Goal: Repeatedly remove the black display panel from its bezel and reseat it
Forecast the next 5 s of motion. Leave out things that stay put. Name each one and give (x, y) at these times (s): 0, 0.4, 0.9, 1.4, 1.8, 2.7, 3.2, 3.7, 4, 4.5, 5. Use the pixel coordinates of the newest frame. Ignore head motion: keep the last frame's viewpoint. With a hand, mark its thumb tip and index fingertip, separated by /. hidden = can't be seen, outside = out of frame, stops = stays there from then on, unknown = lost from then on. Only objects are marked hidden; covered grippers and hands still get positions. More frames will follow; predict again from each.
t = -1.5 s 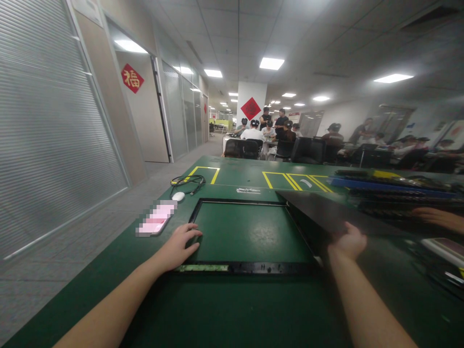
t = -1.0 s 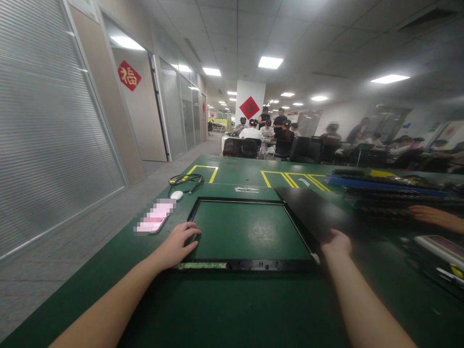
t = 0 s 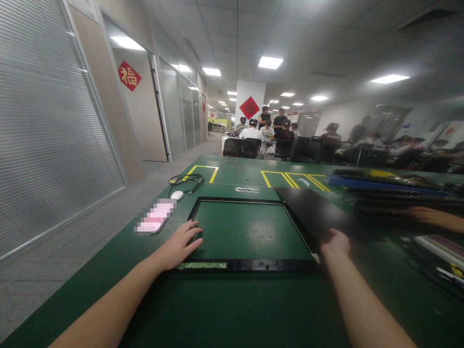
black display panel: (323, 212) (322, 212) (322, 211) (315, 206) (309, 200) (241, 216) (230, 215) (237, 219) (237, 219) (240, 221) (241, 223)
left hand: (202, 240)/(204, 233) (201, 237)/(203, 230) (210, 251)/(214, 237) (210, 254)/(214, 239) (200, 228)/(206, 222) (176, 221)/(181, 210) (178, 217)/(183, 208) (188, 219)/(190, 208) (188, 220)/(191, 207) (193, 222)/(195, 210) (194, 223)/(196, 212)

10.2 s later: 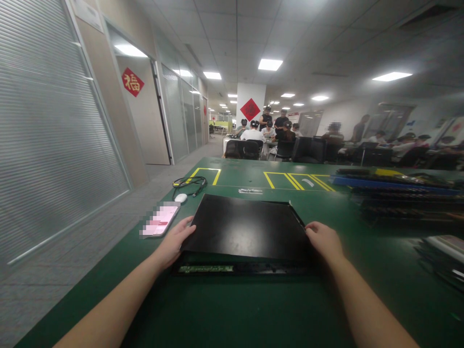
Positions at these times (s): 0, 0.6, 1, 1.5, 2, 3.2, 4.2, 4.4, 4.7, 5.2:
left hand: (201, 226)/(200, 216) (202, 226)/(201, 217) (201, 226)/(200, 217) (201, 226)/(200, 217) (202, 226)/(201, 216) (203, 227)/(197, 221) (199, 230)/(196, 225) (199, 232)/(197, 227) (197, 234)/(196, 229) (195, 234)/(195, 229)

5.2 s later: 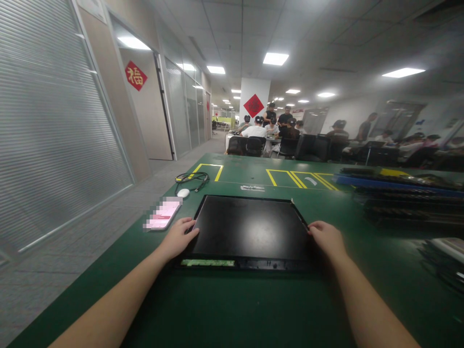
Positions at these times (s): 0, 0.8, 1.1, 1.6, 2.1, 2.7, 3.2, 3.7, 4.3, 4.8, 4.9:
left hand: (198, 228)/(198, 224) (190, 229)/(199, 224) (190, 229)/(199, 224) (191, 228)/(199, 225) (191, 228)/(199, 225) (194, 229)/(202, 223) (202, 249)/(207, 228) (198, 255)/(211, 234) (198, 254)/(211, 237) (200, 231)/(200, 222) (198, 231)/(197, 220)

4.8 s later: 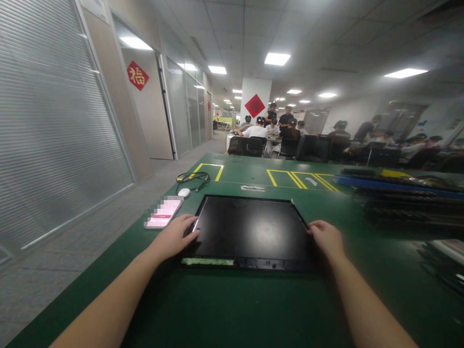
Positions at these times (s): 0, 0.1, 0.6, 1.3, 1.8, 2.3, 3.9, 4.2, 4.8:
black display panel: (250, 225) (250, 225) (249, 226) (246, 221) (246, 221) (247, 221) (250, 213) (250, 211) (256, 209)
left hand: (200, 231)/(201, 221) (198, 230)/(197, 220) (194, 229)/(196, 227) (194, 220)/(197, 215) (195, 220)/(192, 211) (202, 220)/(198, 211) (201, 221)/(205, 204) (199, 217)/(202, 203) (192, 213)/(198, 202)
right hand: (314, 228)/(309, 227) (315, 227)/(309, 226) (312, 227)/(306, 225) (295, 230)/(288, 228) (306, 230)/(305, 225) (305, 230)/(302, 226) unknown

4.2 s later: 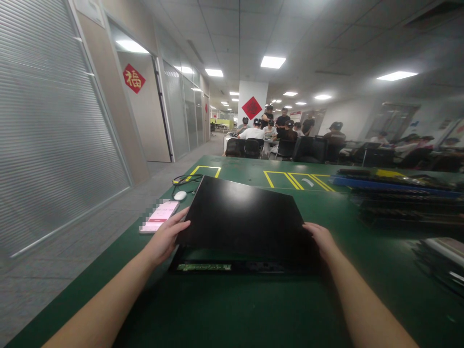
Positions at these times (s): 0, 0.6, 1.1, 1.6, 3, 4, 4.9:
black display panel: (246, 214) (252, 212) (265, 213) (321, 201) (337, 214) (328, 215) (328, 214)
left hand: (194, 221)/(197, 207) (187, 217)/(193, 206) (193, 217)/(199, 216) (207, 245)/(209, 233) (204, 279)/(215, 243) (204, 274)/(213, 241) (204, 274)/(213, 241)
right hand: (303, 225)/(301, 224) (316, 213)/(300, 216) (326, 219)/(325, 219) (345, 219)/(348, 219) (342, 225)/(351, 225) (336, 232)/(343, 231) (335, 233)/(343, 232)

